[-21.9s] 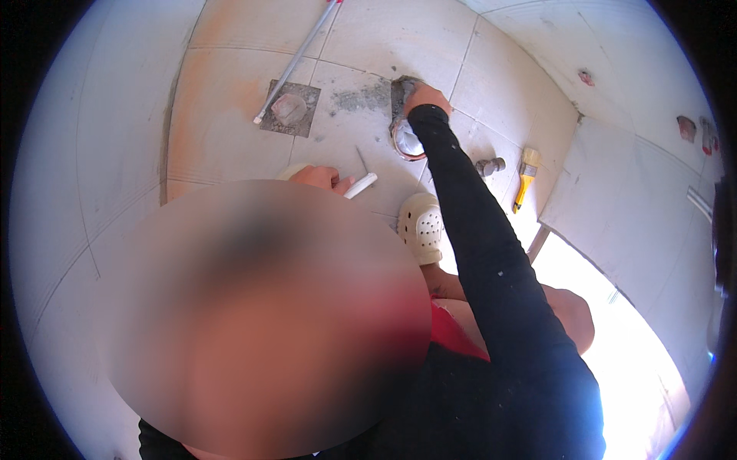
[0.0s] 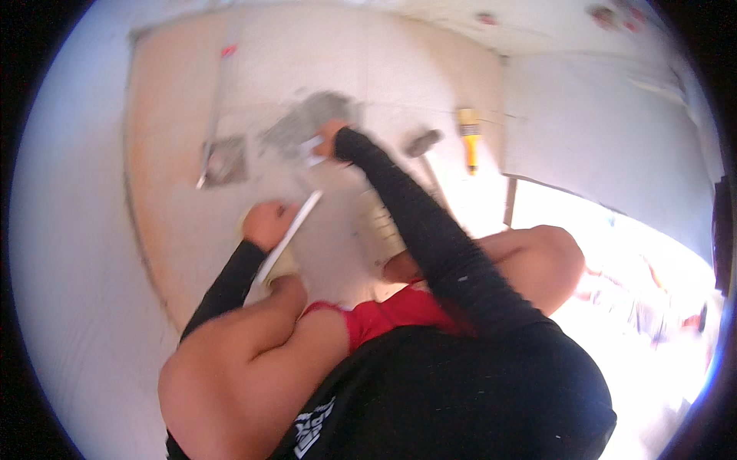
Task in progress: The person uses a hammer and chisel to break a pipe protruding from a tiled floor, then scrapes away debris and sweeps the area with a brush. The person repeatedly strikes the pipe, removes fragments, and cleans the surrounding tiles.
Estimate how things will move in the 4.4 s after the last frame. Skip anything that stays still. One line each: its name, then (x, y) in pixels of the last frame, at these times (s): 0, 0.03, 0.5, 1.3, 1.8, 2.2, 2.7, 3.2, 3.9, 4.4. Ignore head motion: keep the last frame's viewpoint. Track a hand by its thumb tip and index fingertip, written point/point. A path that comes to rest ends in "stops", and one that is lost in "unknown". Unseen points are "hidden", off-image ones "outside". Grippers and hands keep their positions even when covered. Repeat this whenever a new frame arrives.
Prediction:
small gray scraper: (312, 151) (312, 150) (317, 144) (563, 203) (560, 229) (495, 138) (330, 100) (326, 98) (311, 105) (313, 106)
left hand: (295, 210)/(280, 218) (295, 209)/(279, 217) (281, 201)/(269, 213) (275, 213)/(267, 179) (293, 282)/(277, 239) (296, 239)/(265, 226) (280, 211)/(267, 250) stops
right hand: (311, 157)/(314, 140) (309, 155)/(314, 138) (317, 151)/(317, 139) (563, 194)/(565, 200) (560, 225)/(560, 227) (497, 140)/(484, 126) (345, 98)/(335, 95) (334, 100)/(332, 97) (323, 116)/(317, 108) (321, 118)/(315, 110)

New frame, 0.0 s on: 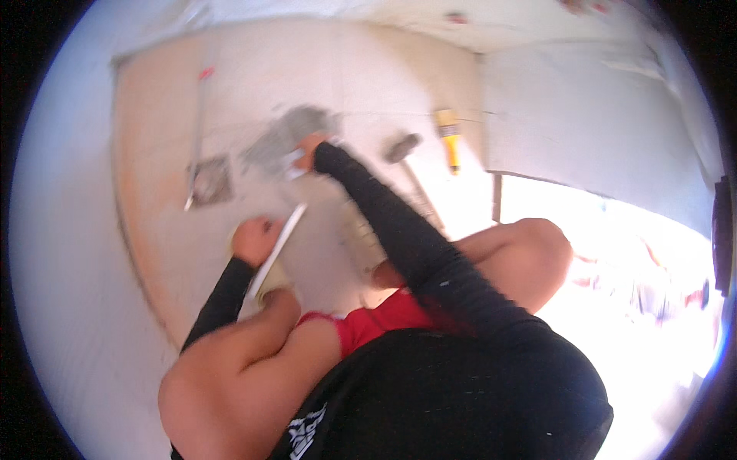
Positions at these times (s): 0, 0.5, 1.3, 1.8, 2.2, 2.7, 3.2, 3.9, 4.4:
small gray scraper: (294, 164) (298, 158) (548, 194) (548, 220) (470, 135) (307, 114) (304, 112) (290, 120) (292, 121)
left hand: (280, 223)/(266, 232) (267, 217)/(256, 229) (261, 229)/(251, 196) (283, 295)/(265, 254) (283, 252)/(252, 242) (267, 226)/(257, 266) stops
right hand: (292, 169)/(295, 152) (299, 165)/(298, 153) (548, 184)/(550, 190) (548, 215)/(548, 217) (473, 137)/(459, 125) (321, 111)/(312, 108) (312, 113)/(310, 110) (302, 129)/(296, 122) (300, 132)/(294, 124)

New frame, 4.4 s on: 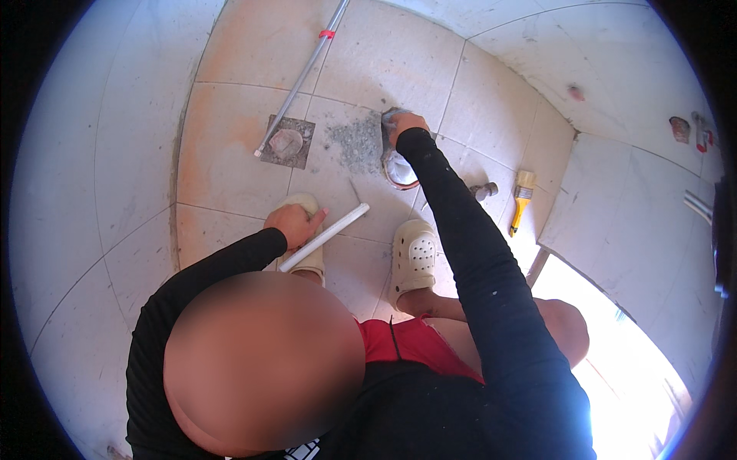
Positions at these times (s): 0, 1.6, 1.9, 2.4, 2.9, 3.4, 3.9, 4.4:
small gray scraper: (390, 120) (392, 124) (428, 187) (472, 243) (472, 243) (472, 243) (472, 243) hidden
chisel with white pipe handle: (325, 237) (325, 237) (325, 237) (332, 231) (321, 233) (317, 225) (313, 224) (292, 219)
yellow paintbrush: (522, 199) (522, 199) (522, 199) (522, 190) (533, 150) (382, 104) (368, 170) (344, 117)
left hand: (325, 213)/(302, 241) (326, 216)/(303, 242) (327, 216)/(303, 241) (331, 248)/(304, 239) (324, 245)/(314, 242) (323, 235)/(315, 234) (320, 234)/(314, 234) (306, 234)/(305, 231)
right hand: (393, 134)/(389, 123) (394, 145)/(399, 140) (434, 192)/(436, 183) (509, 196)/(518, 205) (517, 160)/(523, 158) (391, 118)/(397, 115) (384, 191)/(390, 191) (363, 128)/(368, 121)

